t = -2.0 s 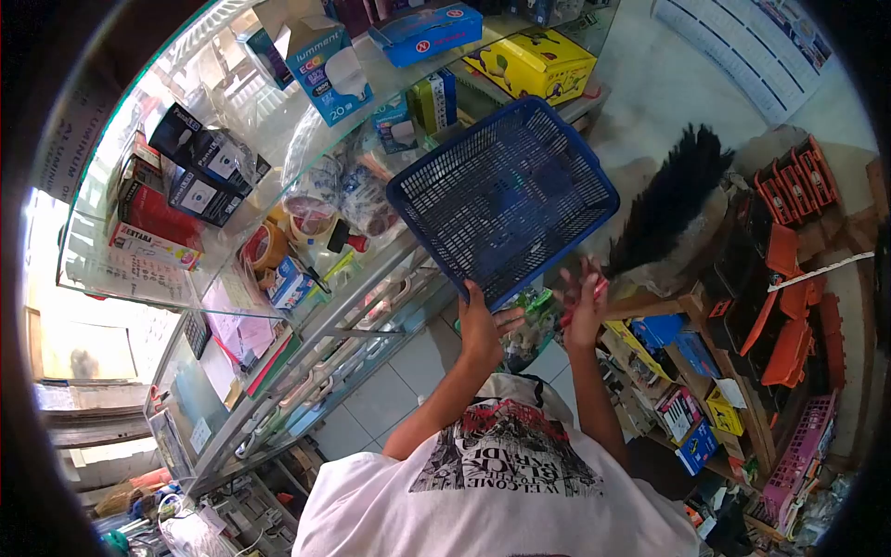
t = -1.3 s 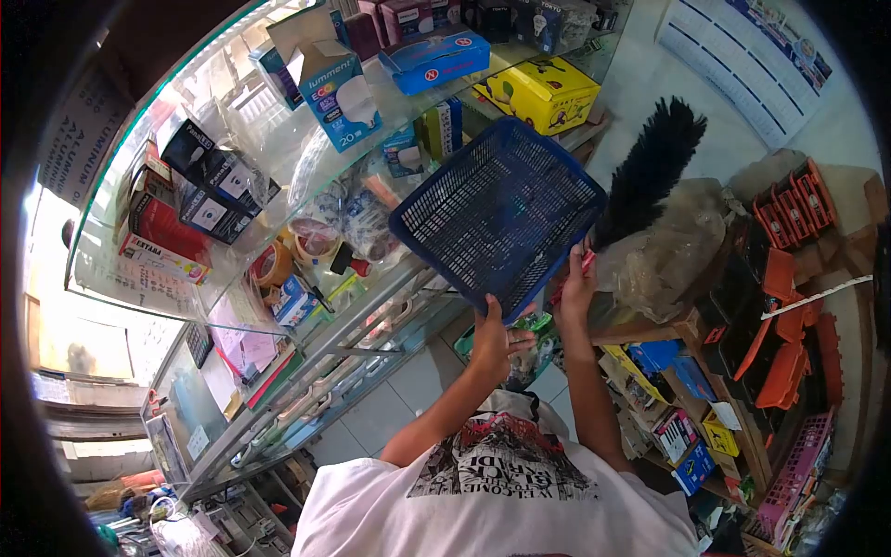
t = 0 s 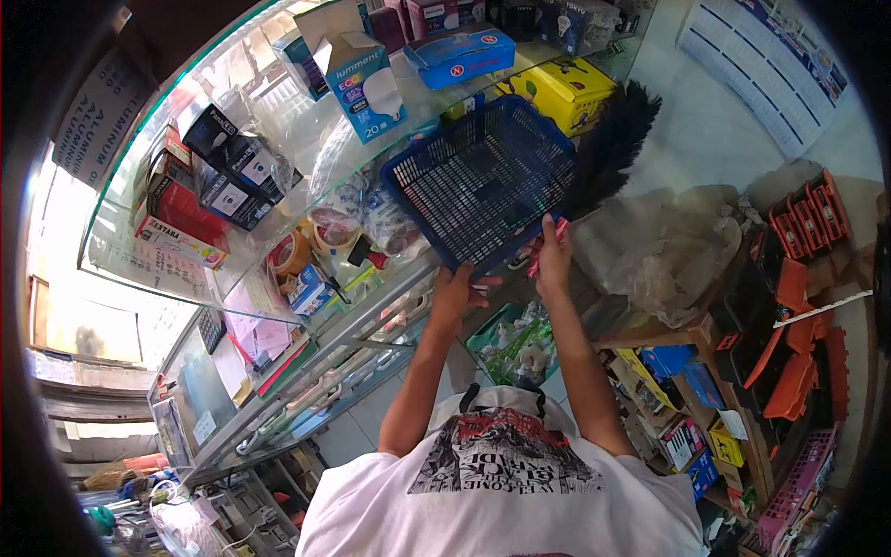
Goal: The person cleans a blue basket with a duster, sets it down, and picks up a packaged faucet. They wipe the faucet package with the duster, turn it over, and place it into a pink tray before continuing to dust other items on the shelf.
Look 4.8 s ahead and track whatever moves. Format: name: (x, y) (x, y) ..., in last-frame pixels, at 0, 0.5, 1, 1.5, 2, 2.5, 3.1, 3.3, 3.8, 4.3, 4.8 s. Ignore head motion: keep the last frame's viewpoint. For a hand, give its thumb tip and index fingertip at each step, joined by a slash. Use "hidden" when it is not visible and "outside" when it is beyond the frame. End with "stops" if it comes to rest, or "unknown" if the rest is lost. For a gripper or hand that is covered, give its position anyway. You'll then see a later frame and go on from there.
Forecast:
black feather duster: (607, 156) (611, 177) (623, 257) (570, 397) (559, 458) (560, 462) (568, 458) (562, 462) (554, 467) (567, 455) (566, 448)
clear faucet package with green header: hidden hidden hidden hidden hidden hidden hidden hidden (558, 341) (555, 391) (536, 422)
left hand: (468, 259)/(478, 255) (470, 255)/(471, 254) (465, 303)/(450, 288) (490, 376)/(483, 368) (536, 357)/(533, 351) (483, 347)/(481, 345) (530, 350)/(529, 327) (553, 352)/(545, 333) (562, 355)/(562, 350) (550, 376)/(552, 378) (532, 386)/(543, 403)
right hand: (549, 217)/(542, 218) (562, 231)/(548, 238) (579, 335)/(576, 348) (558, 455)/(558, 466) (548, 506)/(541, 513) (547, 508)/(541, 515) (554, 497)/(544, 512) (547, 508)/(535, 522) (540, 512)/(526, 525) (546, 505)/(531, 516) (548, 493)/(537, 498)

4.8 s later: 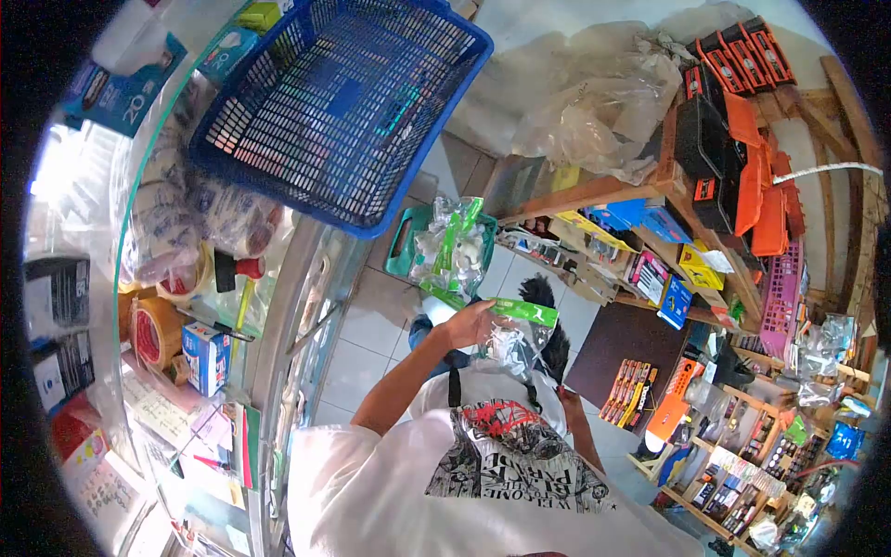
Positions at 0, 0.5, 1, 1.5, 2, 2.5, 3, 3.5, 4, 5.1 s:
black feather duster: (550, 334) (555, 337) (590, 335) (619, 337) (615, 351) (634, 350) (596, 366) (540, 391) (526, 384) (535, 389)
clear faucet package with green header: (519, 334) (522, 344) (559, 345) (574, 348) (617, 320) (648, 327) (600, 324) (546, 355) (535, 345) (540, 346)
open light-blue cardboard box of packets: (665, 226) (665, 226) (665, 226) (665, 226) (665, 226) (665, 226) (665, 226) (657, 219) (655, 240) (645, 243)
left hand: (496, 298)/(515, 310) (498, 327)/(524, 331) (525, 343)/(550, 331) (548, 355)/(571, 336) (604, 327)/(623, 313) (639, 335)/(648, 322) (580, 352)/(593, 343) (529, 385)/(542, 367) (513, 371)/(526, 351) (531, 380)/(534, 352)
right hand: (559, 387)/(550, 395) (563, 373)/(562, 370) (611, 374)/(611, 373) (633, 383)/(631, 377) (631, 402)/(630, 387) (639, 399)/(640, 385) (628, 394)/(617, 383) (662, 234)/(675, 216) (668, 262)/(669, 253) (654, 243)/(665, 207)

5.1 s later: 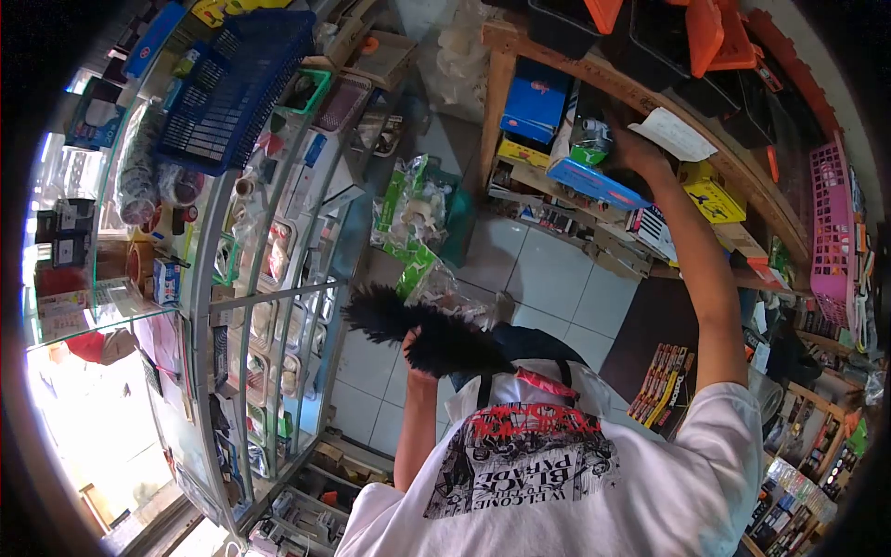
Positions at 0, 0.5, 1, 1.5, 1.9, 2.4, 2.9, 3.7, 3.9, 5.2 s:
black feather duster: (434, 338) (444, 332) (443, 328) (501, 293) (532, 334) (550, 311) (580, 298) (579, 321) (598, 301) (583, 305)
clear faucet package with green header: (439, 285) (448, 281) (446, 274) (529, 244) (496, 218) (491, 225) (513, 245) (551, 275) (552, 285) (539, 277)
left hand: (419, 323)/(439, 295) (427, 323)/(444, 295) (424, 310)/(443, 296) (484, 274)/(514, 264) (434, 238)/(489, 217) (446, 250)/(501, 227) (471, 254)/(530, 241) (520, 278)/(562, 288) (523, 279)/(571, 281) (516, 281)/(555, 266)
right hand: (614, 156)/(610, 104) (607, 114)/(611, 80) (625, 214)/(639, 176) (551, 354)/(553, 331) (606, 379)/(600, 358) (613, 373)/(608, 353) (617, 374)/(609, 366) (619, 383)/(621, 397) (624, 380)/(620, 392) (624, 376)/(622, 385)

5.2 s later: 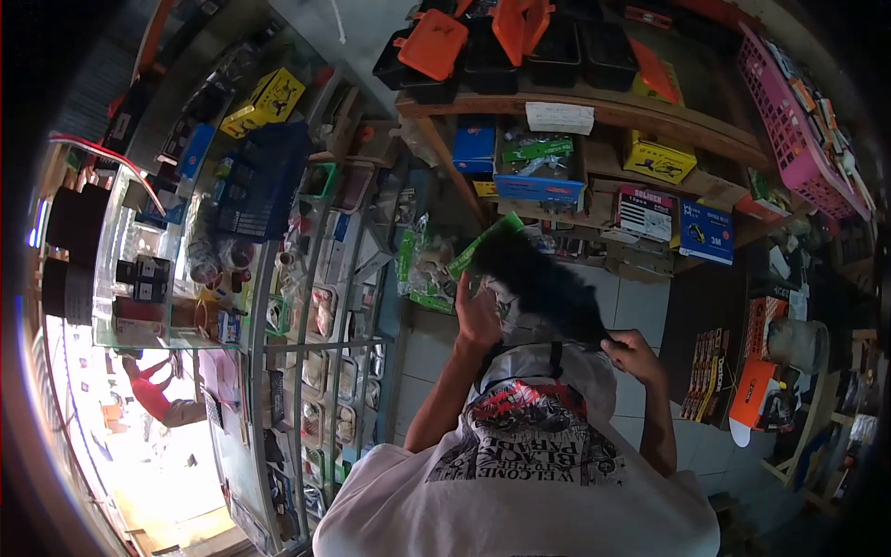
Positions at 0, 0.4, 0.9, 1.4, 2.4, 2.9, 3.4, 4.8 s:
black feather duster: (543, 287) (545, 282) (546, 274) (553, 265) (565, 259) (554, 256) (548, 257) (561, 258)
clear faucet package with green header: (487, 267) (485, 278) (487, 272) (492, 267) (502, 214) (487, 203) (489, 207) (494, 220)
left hand: (465, 272)/(503, 258) (469, 272)/(502, 259) (466, 274)/(499, 260) (459, 270)/(494, 258) (464, 228)/(504, 208) (457, 227)/(491, 205) (460, 229)/(500, 205) (456, 224)/(490, 202)

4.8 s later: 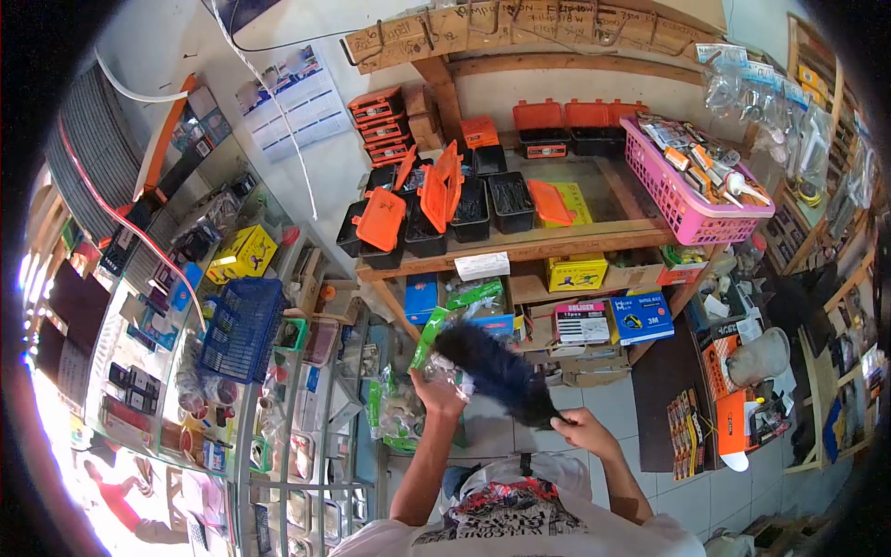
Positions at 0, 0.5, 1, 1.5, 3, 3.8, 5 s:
black feather duster: (501, 376) (513, 367) (518, 368) (505, 388) (528, 360) (505, 389) (491, 376)
clear faucet package with green header: (444, 358) (450, 356) (451, 355) (456, 333) (450, 345) (444, 341) (441, 376)
left hand: (414, 365)/(438, 344) (415, 367)/(446, 348) (413, 365)/(444, 350) (418, 358)/(448, 339) (422, 352)/(453, 335) (425, 363)/(452, 344) (414, 379)/(452, 357)
right hand: (553, 423)/(567, 435) (560, 420)/(567, 434) (570, 419)/(583, 432) (569, 417)/(583, 431) (579, 416)/(595, 427) (573, 418)/(587, 429) (553, 420)/(565, 432)

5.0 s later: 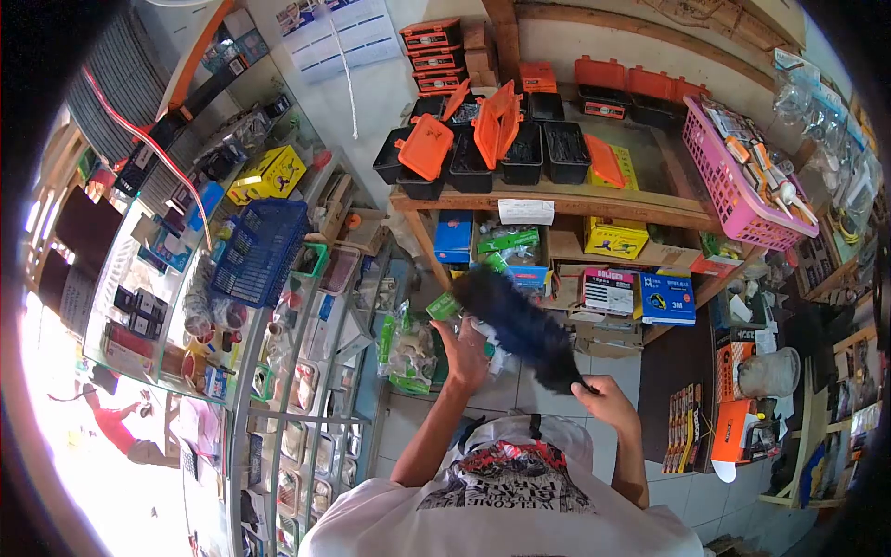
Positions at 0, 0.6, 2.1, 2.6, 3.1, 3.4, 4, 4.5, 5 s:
black feather duster: (519, 329) (506, 354) (521, 328) (527, 327) (521, 340) (535, 317) (478, 301) (414, 343) (437, 347)
clear faucet package with green header: (466, 320) (473, 293) (451, 303) (452, 304) (456, 292) (483, 335) (484, 373) (493, 389) (396, 370)
left hand: (438, 320)/(480, 302) (436, 322)/(480, 303) (411, 314)/(453, 293) (405, 314)/(452, 296) (425, 301)/(463, 285) (452, 332)/(480, 316) (480, 381)/(491, 360) (464, 385)/(486, 366) (374, 378)/(399, 347)
right hand: (574, 387)/(583, 401) (571, 392)/(584, 406) (559, 389)/(569, 405) (569, 385)/(577, 400) (578, 383)/(589, 397) (576, 378)/(584, 390) (516, 366)/(519, 362) (477, 381)/(477, 370) (498, 385)/(502, 392)

